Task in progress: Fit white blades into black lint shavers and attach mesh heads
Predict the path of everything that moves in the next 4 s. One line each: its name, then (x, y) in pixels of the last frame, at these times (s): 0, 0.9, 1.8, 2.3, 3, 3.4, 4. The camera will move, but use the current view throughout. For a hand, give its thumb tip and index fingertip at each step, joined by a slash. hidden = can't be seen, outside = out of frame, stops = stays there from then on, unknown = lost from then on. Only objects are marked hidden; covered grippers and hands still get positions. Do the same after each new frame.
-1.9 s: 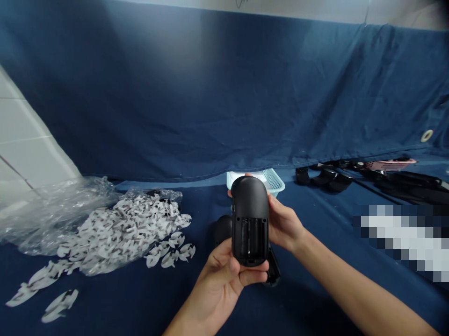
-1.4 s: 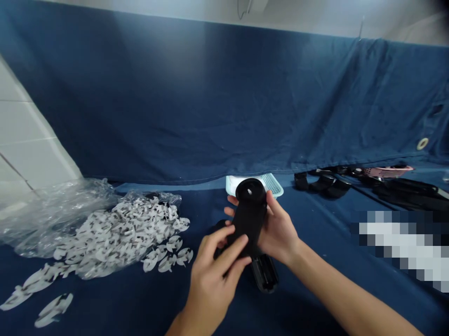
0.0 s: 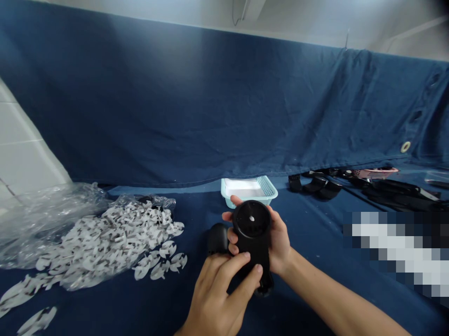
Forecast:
black lint shaver body: (253, 243) (254, 243) (281, 247) (278, 257) (281, 276) (278, 281) (285, 268)
black lint shaver with mesh head: (217, 241) (217, 241) (223, 244) (221, 256) (231, 265) (234, 272) (222, 263)
black lint shaver with mesh head: (265, 285) (265, 285) (265, 285) (265, 285) (265, 285) (259, 260) (246, 258)
left hand: (246, 277)/(262, 270) (246, 279)/(263, 272) (225, 251)/(214, 228) (218, 248)/(220, 242) (229, 245)/(236, 240) (227, 247)/(244, 257) (222, 243)/(244, 245)
right hand: (265, 205)/(233, 198) (265, 202)/(235, 196) (282, 219)/(260, 230) (277, 227)/(255, 240) (280, 235)/(254, 247) (285, 245)/(259, 242) (291, 236)/(267, 232)

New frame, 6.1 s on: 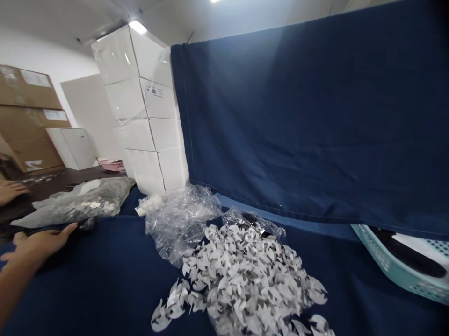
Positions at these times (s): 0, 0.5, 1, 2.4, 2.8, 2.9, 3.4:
black lint shaver body: (410, 254) (410, 254) (410, 254) (410, 254) (410, 254) (410, 254) (394, 237)

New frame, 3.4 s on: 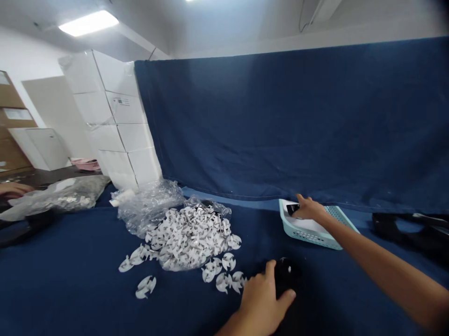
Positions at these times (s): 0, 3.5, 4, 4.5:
black lint shaver body: (293, 210) (334, 296) stops

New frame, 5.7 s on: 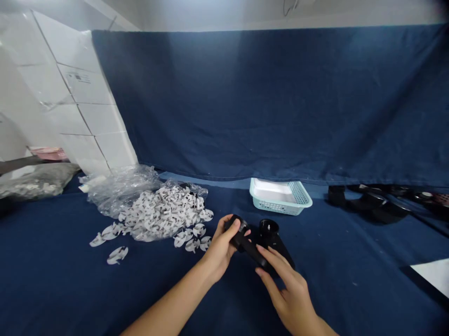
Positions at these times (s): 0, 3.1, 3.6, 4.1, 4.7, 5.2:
black lint shaver body: (247, 243) (234, 253) stops
white plastic blade: hidden hidden hidden hidden (246, 213) (241, 223)
left hand: (238, 221)/(238, 217) (152, 197)/(162, 202) (195, 226)/(194, 226) (203, 229)/(207, 230) (242, 214)/(246, 210) (232, 222)/(241, 221)

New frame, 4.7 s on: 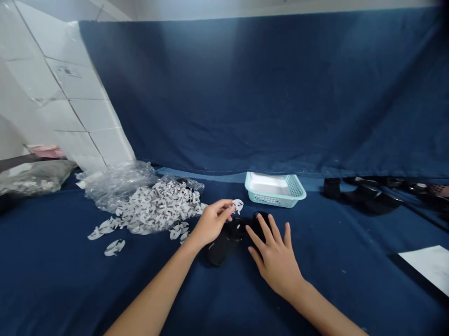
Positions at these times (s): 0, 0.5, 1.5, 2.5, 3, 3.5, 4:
black lint shaver body: (224, 244) (224, 244) (224, 244) (224, 244) (212, 248) (216, 250) (218, 248)
white plastic blade: (237, 205) (232, 216) (233, 220) (231, 220) (229, 222) stops
left hand: (233, 207)/(238, 203) (223, 214)/(233, 213) (225, 218)/(236, 217) (221, 216)/(230, 219) (227, 237)/(233, 212) (228, 237)/(230, 207) (229, 238)/(230, 207)
right hand: (254, 245)/(247, 226) (250, 234)/(243, 227) (242, 246)/(236, 236) (237, 214)/(228, 218) (233, 219)/(235, 223) (230, 221)/(236, 223) (239, 218)/(229, 222)

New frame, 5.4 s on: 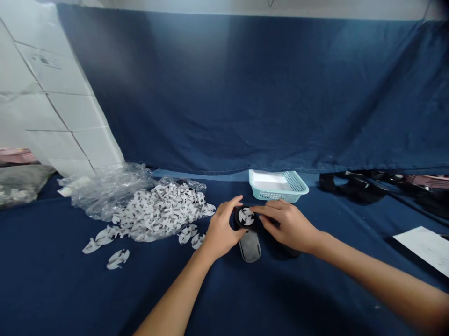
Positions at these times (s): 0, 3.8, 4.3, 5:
black lint shaver body: (248, 236) (247, 247) stops
left hand: (244, 227)/(242, 197) (246, 239)/(240, 206) (239, 235)/(236, 205) (210, 232)/(209, 236)

